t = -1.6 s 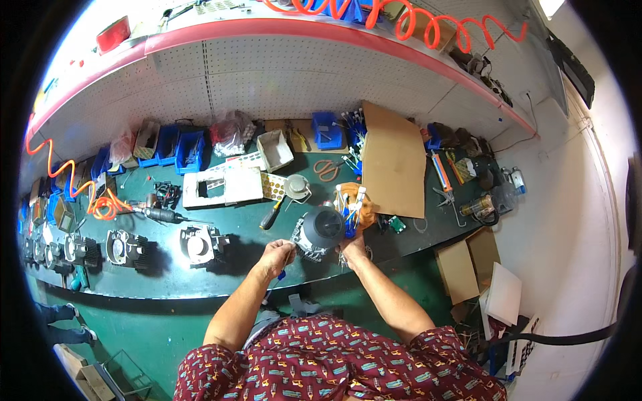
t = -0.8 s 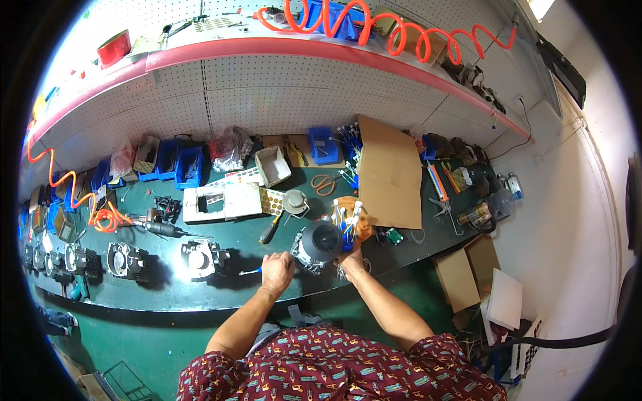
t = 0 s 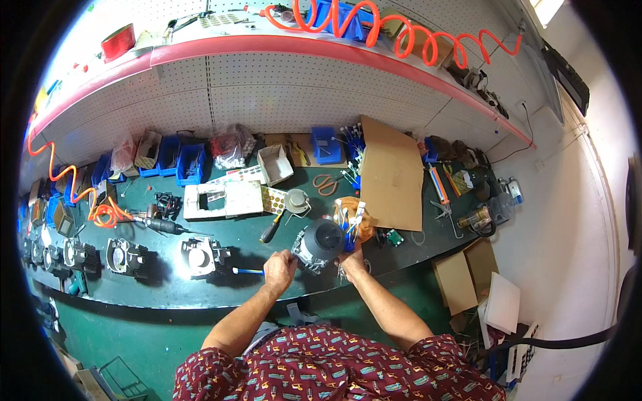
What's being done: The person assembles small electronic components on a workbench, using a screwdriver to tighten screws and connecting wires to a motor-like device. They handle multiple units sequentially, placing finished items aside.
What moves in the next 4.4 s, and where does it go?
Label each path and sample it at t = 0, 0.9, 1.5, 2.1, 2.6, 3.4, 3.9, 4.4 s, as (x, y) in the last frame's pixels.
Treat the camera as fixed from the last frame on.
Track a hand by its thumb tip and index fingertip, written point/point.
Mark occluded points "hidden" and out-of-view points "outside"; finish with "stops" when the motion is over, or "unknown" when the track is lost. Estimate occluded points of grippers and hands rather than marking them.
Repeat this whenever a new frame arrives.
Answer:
wire with blue grommet and white connector: (264, 272) (274, 266) (261, 274) (272, 278) (276, 283) (270, 272) (281, 273) (277, 257)
left hand: (295, 260)/(291, 261) (297, 258)/(293, 261) (296, 260)/(291, 259) (297, 256)/(295, 262) (295, 256)/(295, 263) (285, 274)/(272, 258) (282, 288)/(286, 291) (278, 270)/(277, 273)
right hand: (334, 246)/(335, 246) (336, 250)/(346, 238) (336, 249)/(342, 239) stops

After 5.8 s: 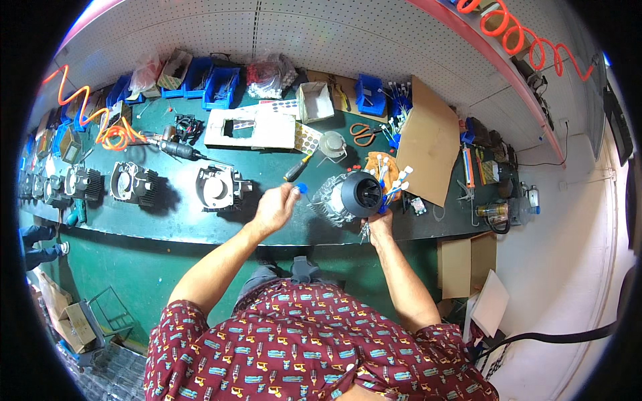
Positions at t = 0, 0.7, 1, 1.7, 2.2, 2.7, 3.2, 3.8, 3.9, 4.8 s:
bundle of wires with blue grommets and white connectors: (383, 205) (383, 203) (396, 217) (353, 250) (299, 232) (259, 201) (256, 177) (254, 173) stops
wire with blue grommet and white connector: (302, 188) (291, 214) (303, 225) stops
wire with blue grommet and white connector: hidden hidden hidden (330, 217) (236, 250) (169, 202) (171, 210) (180, 209) (182, 207) (184, 230)
left hand: (297, 194)/(292, 199) (280, 218)/(274, 213) (281, 214)/(281, 199) (310, 246)/(326, 235) (248, 254)/(254, 246) (175, 202)/(176, 198) (180, 208)/(182, 205) (193, 204)/(192, 202) (197, 200)/(196, 201) (201, 196)/(202, 199)
right hand: (363, 206)/(367, 202) (363, 205)/(370, 200) (382, 214)/(383, 213) (332, 256)/(328, 253) (278, 244)/(279, 238) (242, 199)/(255, 193) (241, 181)/(247, 172) stops

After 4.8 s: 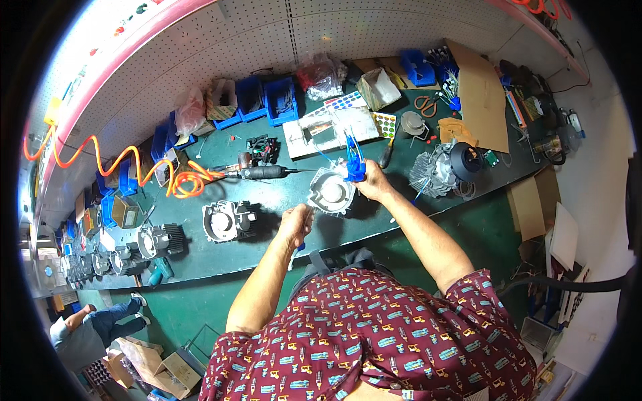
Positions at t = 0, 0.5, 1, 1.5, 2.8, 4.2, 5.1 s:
wire with blue grommet and white connector: (301, 246) (301, 228) (289, 239) (301, 243) (297, 240) (286, 231) (315, 240)
left hand: (309, 208)/(311, 210) (314, 208)/(306, 209) (311, 207)/(313, 211) (312, 209)/(313, 212) (314, 209)/(313, 214) (285, 243)/(289, 244) (310, 247)/(308, 244)

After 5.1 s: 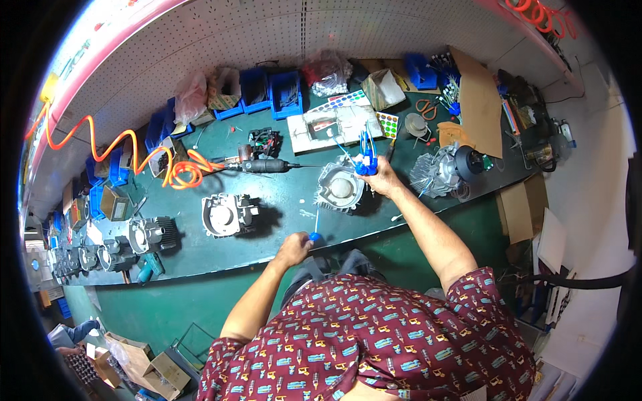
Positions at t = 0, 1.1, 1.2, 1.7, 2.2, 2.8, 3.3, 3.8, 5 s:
bundle of wires with blue grommets and white connectors: (367, 164) (354, 217) (351, 215) (282, 214) (262, 208) (251, 194) (249, 195) stops
wire with blue grommet and white connector: (314, 237) hidden hidden hidden (281, 237) stops
wire with blue grommet and white connector: hidden (328, 200) (303, 205) (209, 261) (192, 243) (199, 252) (205, 250) (208, 244) (201, 247)
left hand: (309, 244)/(307, 241) (329, 209)/(323, 193) (311, 216)/(303, 200) (231, 249)/(229, 242) (201, 226)/(202, 229) (210, 241)/(210, 247) (216, 237)/(217, 246) (219, 234)/(221, 241) (219, 228)/(216, 230)
right hand: (354, 174)/(358, 166) (343, 238)/(333, 231) (337, 238)/(327, 232) (264, 230)/(264, 226) (249, 211)/(256, 201) (243, 197)/(242, 185) (242, 198)/(240, 185) (240, 197)/(240, 185) (235, 202)/(239, 188)

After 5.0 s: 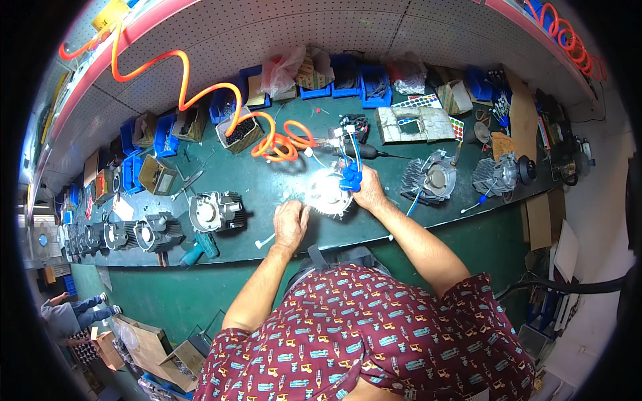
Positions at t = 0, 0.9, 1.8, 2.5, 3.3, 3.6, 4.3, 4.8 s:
bundle of wires with blue grommets and white connectors: (350, 177) (349, 178) (348, 179) (349, 178) (338, 194) (340, 197) (344, 201) (343, 195)
left hand: (307, 208)/(302, 210) (307, 207)/(302, 211) (308, 212)/(303, 215) (308, 212)/(306, 217) (308, 220)/(305, 221) (310, 221)/(306, 220) (314, 224)/(308, 223) (310, 225)/(309, 218)
right hand: (339, 181)/(342, 167) (340, 178)/(343, 168) (337, 180)/(341, 168) (339, 180)/(340, 166) (316, 209)/(316, 200) (318, 212)/(318, 204) stops

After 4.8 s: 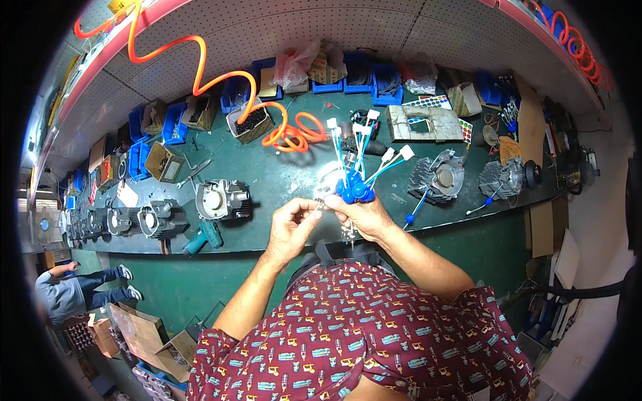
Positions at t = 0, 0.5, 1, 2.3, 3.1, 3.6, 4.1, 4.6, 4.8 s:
bundle of wires with blue grommets and white connectors: (354, 187) (354, 188) (365, 170) (357, 178) stops
wire with blue grommet and white connector: (299, 217) (297, 215) (295, 219) (299, 234) (294, 226) (290, 221) (286, 214) (291, 220) (289, 224)
left hand: (320, 216)/(319, 209) (313, 210)/(312, 211) (307, 210)/(304, 216) (317, 200)/(313, 203) (320, 202)/(317, 203) (318, 202)/(314, 204) (321, 202)/(316, 202) (317, 208)/(311, 202) (298, 228)/(288, 222)
right hand: (330, 201)/(333, 197) (333, 199)/(337, 196) (353, 173)/(359, 166) (348, 183)/(349, 172) (351, 183)/(354, 180) (350, 181)/(351, 176) stops

